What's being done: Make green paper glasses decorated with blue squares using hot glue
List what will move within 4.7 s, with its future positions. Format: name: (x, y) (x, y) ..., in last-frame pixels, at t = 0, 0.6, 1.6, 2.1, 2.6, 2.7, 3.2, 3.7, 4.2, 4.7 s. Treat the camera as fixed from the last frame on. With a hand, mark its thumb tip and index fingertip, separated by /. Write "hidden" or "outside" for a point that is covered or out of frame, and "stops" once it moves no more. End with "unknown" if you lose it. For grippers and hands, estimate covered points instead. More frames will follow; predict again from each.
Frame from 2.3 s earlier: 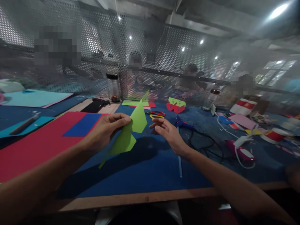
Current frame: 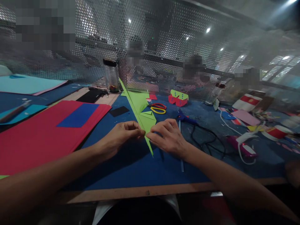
green folded paper glasses: (141, 113) (143, 114) (145, 116) (148, 116) (146, 116) (143, 115) (138, 110) (142, 114) stops
left hand: (149, 132)/(141, 135) (149, 139)/(142, 135) (148, 140)/(143, 135) (149, 138)/(148, 136) (148, 134)/(146, 137) (148, 131)/(144, 136) (145, 125)/(142, 131) (148, 130)/(145, 136) stops
right hand: (150, 136)/(147, 136) (149, 137)/(147, 137) (148, 137)/(148, 138) (150, 133)/(150, 136) (149, 133)/(151, 135) (148, 134)/(150, 133) (147, 131)/(152, 126) (142, 137)/(142, 136) (141, 137)/(142, 137) (141, 137)/(144, 140)

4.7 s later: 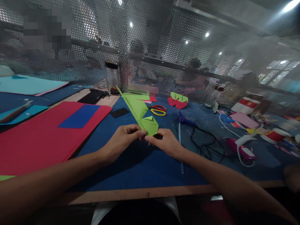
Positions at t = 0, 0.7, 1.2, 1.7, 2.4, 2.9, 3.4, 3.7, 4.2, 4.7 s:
green folded paper glasses: (142, 117) (141, 117) (141, 118) (141, 117) (141, 117) (142, 119) (143, 120) (143, 120) (144, 121) (150, 134)
left hand: (148, 131)/(144, 138) (148, 131)/(144, 138) (148, 131)/(143, 138) (147, 129)/(142, 138) (146, 129)/(143, 137) (146, 128)/(142, 137) (146, 128)/(142, 136) (145, 127)/(142, 136) (145, 126)/(143, 136) (151, 138)/(142, 146)
right hand: (142, 138)/(145, 141) (146, 134)/(145, 143) (145, 137)/(144, 142) (144, 137)/(142, 143) (150, 129)/(143, 142) (144, 139)/(145, 145) (143, 140)/(143, 146) (142, 141)/(143, 147) (142, 138)/(140, 147) (159, 118)/(153, 122)

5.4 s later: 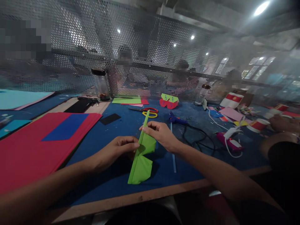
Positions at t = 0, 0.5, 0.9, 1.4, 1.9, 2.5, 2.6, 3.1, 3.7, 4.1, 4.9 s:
green folded paper glasses: (142, 155) (140, 159) (138, 166) (135, 168) (135, 168) (137, 165) (138, 164) (140, 164) (143, 162) (143, 163) (142, 167)
left hand: (142, 145)/(140, 151) (141, 144)/(140, 148) (140, 142)/(134, 148) (138, 144)/(132, 150) (138, 143)/(132, 150) (137, 143)/(134, 147) (137, 141)/(133, 147) (139, 143)/(134, 147) (142, 147)/(137, 150) (144, 148)/(137, 152) (142, 149)/(136, 155)
right hand: (140, 129)/(140, 132) (138, 130)/(140, 135) (135, 134)/(138, 139) (133, 142)/(141, 140) (136, 143)/(139, 141) (139, 140)/(134, 142) (139, 140)/(134, 142) (140, 136)/(136, 141) (138, 137)/(142, 138) (137, 138)/(141, 141) (138, 140)/(142, 144)

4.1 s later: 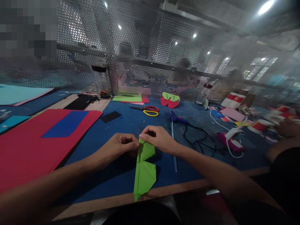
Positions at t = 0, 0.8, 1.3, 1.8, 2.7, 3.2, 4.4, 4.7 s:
right hand: (138, 136)/(142, 139) (139, 138)/(143, 142) (136, 135)/(148, 141) (139, 131)/(152, 139) (139, 132)/(148, 137) (141, 134)/(148, 138) (140, 133)/(146, 138) (137, 139)/(146, 141)

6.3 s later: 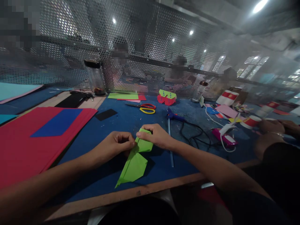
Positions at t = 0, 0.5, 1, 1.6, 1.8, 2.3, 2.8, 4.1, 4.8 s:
green folded paper glasses: (137, 153) (137, 151) (139, 150) (134, 127) (131, 124) (132, 124) (134, 123) (130, 121) (128, 120)
left hand: (139, 145)/(131, 150) (139, 143)/(130, 149) (140, 144)/(133, 149) (132, 126)/(127, 131) (129, 123)/(125, 128) (132, 125)/(127, 130) (133, 128)/(130, 132) (132, 128)/(125, 131) (130, 124)/(125, 130)
right hand: (134, 134)/(143, 139) (138, 125)/(149, 135) (137, 126)/(145, 135) (140, 120)/(139, 121) (134, 132)/(136, 125) (131, 141)/(137, 141) (134, 140)/(138, 141) (133, 142)/(139, 146) (135, 140)/(136, 133)

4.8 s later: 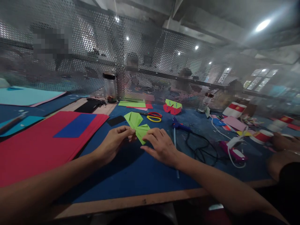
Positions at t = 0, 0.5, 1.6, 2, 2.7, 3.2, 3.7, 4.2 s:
green folded paper glasses: (137, 127) (141, 127) (141, 129) (140, 130) (141, 131) (145, 128) (147, 130) (146, 132)
left hand: (139, 131)/(134, 136) (138, 128)/(134, 132) (130, 122)/(128, 119) (132, 124)/(129, 121) (131, 122)/(125, 115) (152, 129)/(149, 129) (146, 131)/(145, 131) (148, 132)/(148, 133)
right hand: (142, 147)/(143, 140) (152, 132)/(152, 132) (153, 131)/(153, 123) (152, 133)/(153, 121) (151, 136)/(152, 121) (154, 135)/(149, 119) (153, 128)/(153, 127) (151, 131)/(152, 132)

